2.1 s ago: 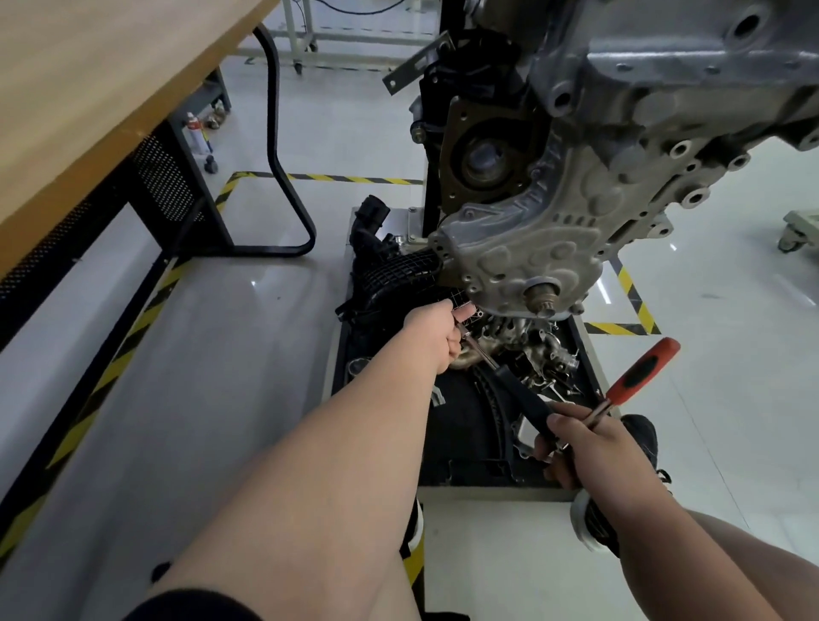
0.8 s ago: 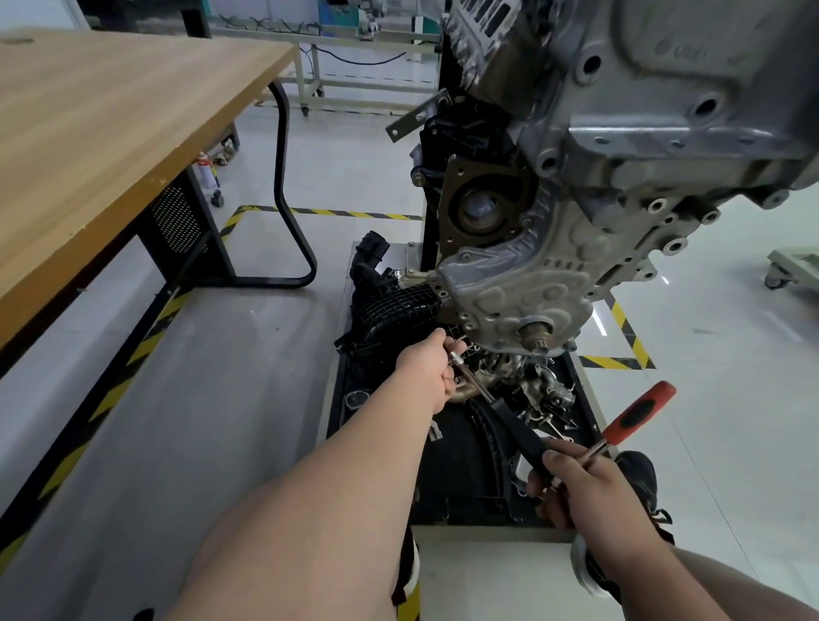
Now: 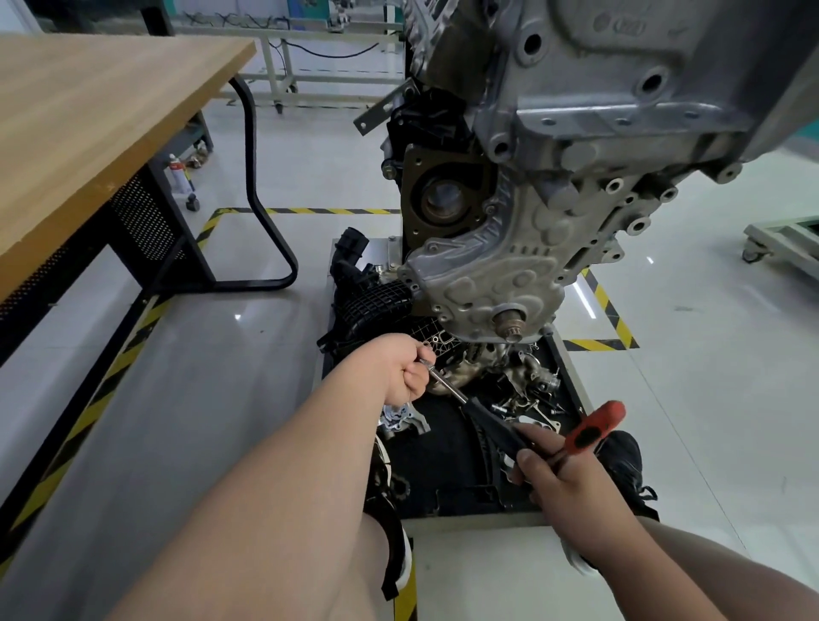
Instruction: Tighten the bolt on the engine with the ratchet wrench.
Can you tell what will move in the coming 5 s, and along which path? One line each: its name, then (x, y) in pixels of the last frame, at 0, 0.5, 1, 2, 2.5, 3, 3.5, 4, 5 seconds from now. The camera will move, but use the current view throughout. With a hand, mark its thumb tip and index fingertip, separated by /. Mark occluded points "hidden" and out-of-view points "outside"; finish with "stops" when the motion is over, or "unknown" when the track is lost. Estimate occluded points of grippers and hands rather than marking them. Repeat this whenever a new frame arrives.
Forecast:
red-handled ratchet wrench with black extension: (561, 456) (569, 446) (569, 441) (557, 452) (527, 450) (523, 453) (537, 451) (552, 453) (539, 463)
left hand: (423, 359)/(426, 354) (421, 312)/(436, 321) (426, 320)/(443, 326) (448, 330)/(462, 340) (432, 323)/(442, 326) (433, 317)/(441, 327) (435, 318)/(442, 327) (439, 319)/(441, 326) (410, 290)/(420, 295)
right hand: (519, 447)/(497, 427) (519, 439)/(499, 424) (521, 435)/(502, 424) (512, 443)/(498, 437) (483, 436)/(475, 427) (481, 436)/(472, 426) (493, 434)/(481, 430) (505, 436)/(493, 431) (492, 457)/(473, 458)

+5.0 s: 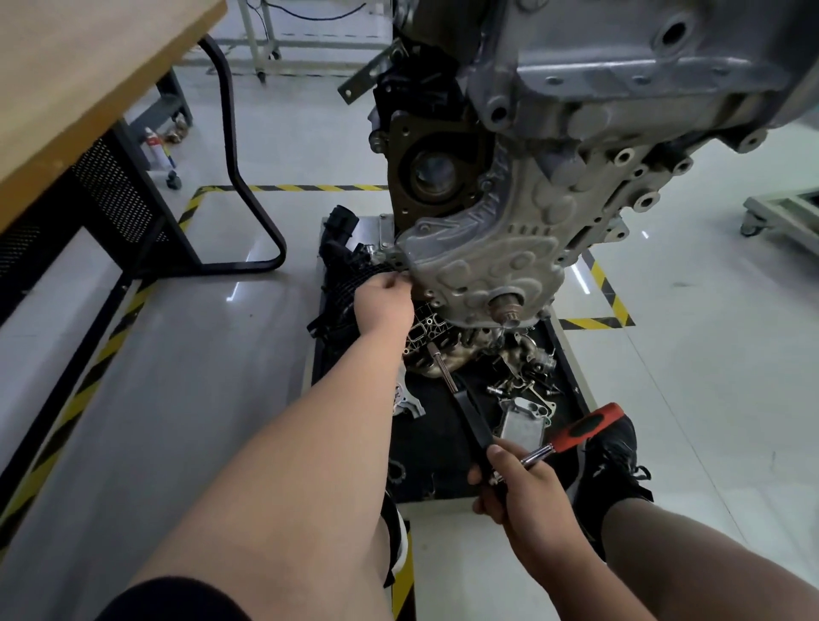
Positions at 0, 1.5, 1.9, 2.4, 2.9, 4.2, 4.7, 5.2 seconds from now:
red-handled ratchet wrench with black extension: (537, 455) (532, 425) (531, 425) (522, 424) (500, 423) (483, 418) (441, 425) (479, 418)
left hand: (401, 274)/(412, 279) (400, 290)/(417, 297) (405, 288)/(414, 294) (410, 286)/(416, 292) (408, 282)/(407, 282) (405, 274)/(407, 296) (432, 352)/(417, 377) (440, 349)/(427, 389)
right hand: (489, 449)/(469, 450) (484, 416)/(462, 403) (484, 416)/(462, 402) (476, 412)/(456, 397) (454, 407)/(436, 394) (432, 401)/(419, 403) (427, 396)/(407, 398) (440, 389)/(416, 404)

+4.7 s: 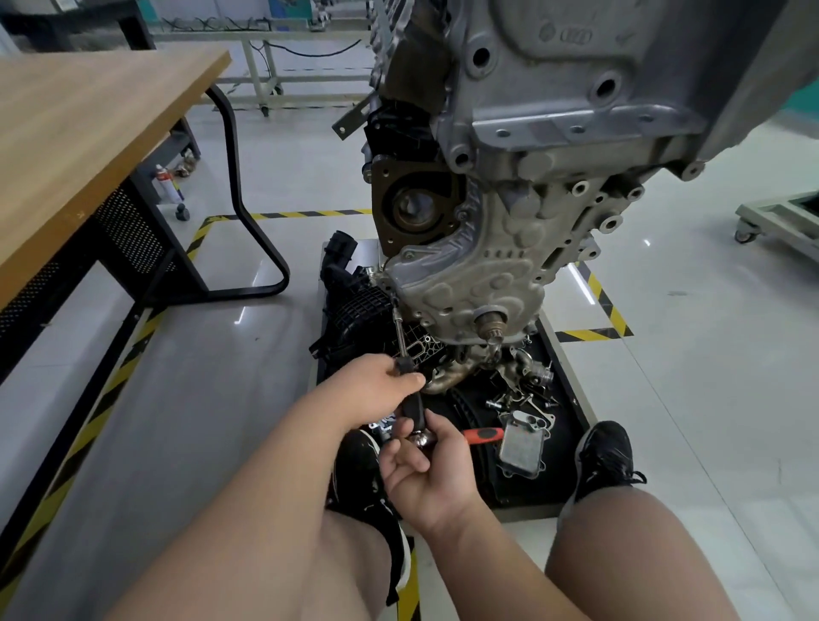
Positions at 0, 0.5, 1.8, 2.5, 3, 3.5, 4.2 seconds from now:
red-handled ratchet wrench with black extension: (429, 437) (464, 429) (420, 438) (453, 437) (436, 430) (419, 438) (453, 434)
left hand: (419, 369)/(407, 393) (426, 365)/(415, 403) (414, 372)/(417, 398) (413, 376)/(405, 412) (417, 379)/(393, 413) (410, 371)/(404, 407) (418, 372)/(414, 408)
right hand: (415, 410)/(396, 412) (426, 403)/(403, 417) (421, 417)/(395, 423) (416, 419)/(399, 418) (401, 420)/(416, 387) (423, 416)/(393, 423) (428, 414)/(403, 425)

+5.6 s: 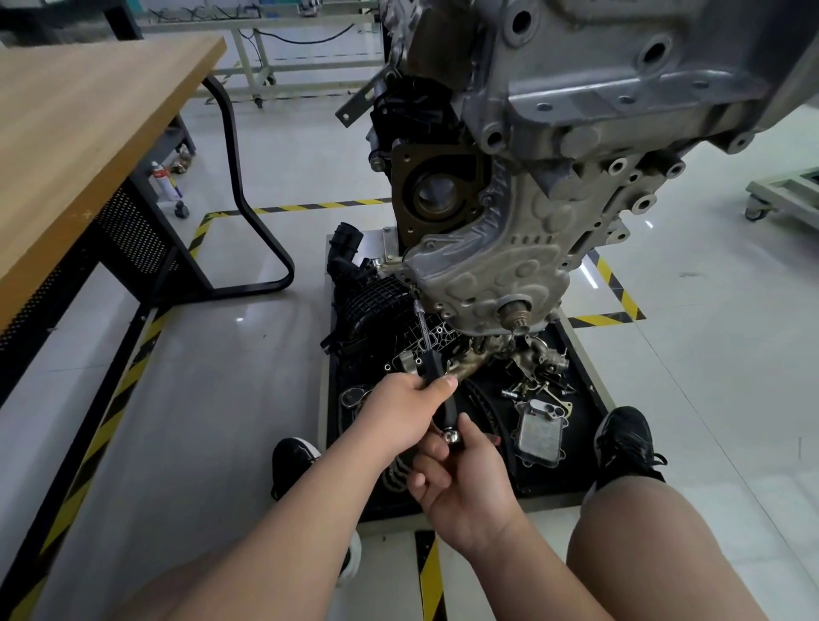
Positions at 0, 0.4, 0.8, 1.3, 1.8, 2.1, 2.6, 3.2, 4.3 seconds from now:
red-handled ratchet wrench with black extension: (452, 435) (463, 424) (483, 431) (444, 437) (481, 422) (488, 421) (450, 435) (492, 423) (454, 433)
right hand: (454, 411)/(424, 420) (425, 423)/(443, 388) (443, 418)/(429, 424) (441, 416)/(427, 428) (444, 416)/(452, 392) (451, 413)/(451, 398) (448, 415)/(437, 436) (453, 413)/(458, 391) (455, 410)/(432, 429)

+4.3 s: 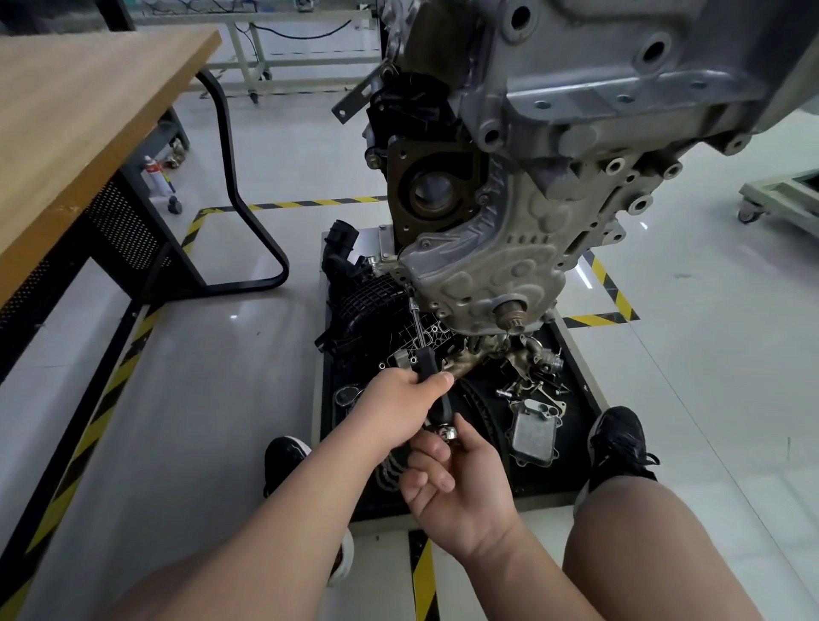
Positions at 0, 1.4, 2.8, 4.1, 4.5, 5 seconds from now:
red-handled ratchet wrench with black extension: (448, 433) (437, 426) (478, 429) (487, 426) (464, 414) (444, 430)
left hand: (447, 367)/(439, 399) (439, 386)/(427, 421) (436, 380)/(435, 413) (454, 388)/(443, 422) (449, 386)/(444, 416) (443, 378)/(442, 412)
right hand: (450, 410)/(425, 429) (439, 405)/(405, 446) (437, 417)/(416, 434) (446, 407)/(417, 411) (437, 417)/(447, 377) (448, 410)/(430, 442)

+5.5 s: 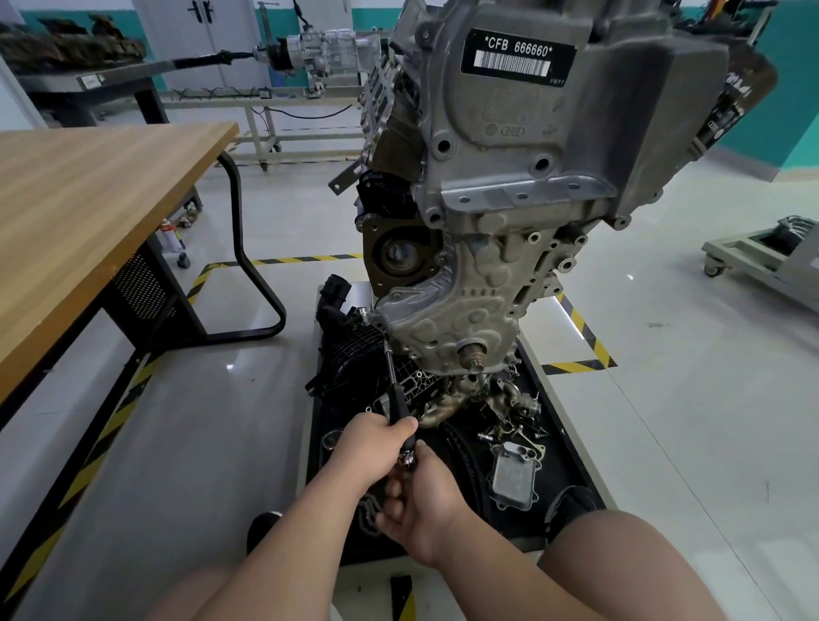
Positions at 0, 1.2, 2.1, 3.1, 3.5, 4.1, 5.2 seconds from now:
red-handled ratchet wrench with black extension: (407, 456) (411, 458) (437, 446) (408, 459) (407, 459) (431, 447) (405, 460)
right hand: (413, 439)/(388, 471) (420, 450)/(379, 471) (396, 449)/(404, 467) (417, 449)/(384, 471) (413, 446)/(378, 466) (388, 450)/(402, 466) (411, 446)/(379, 465)

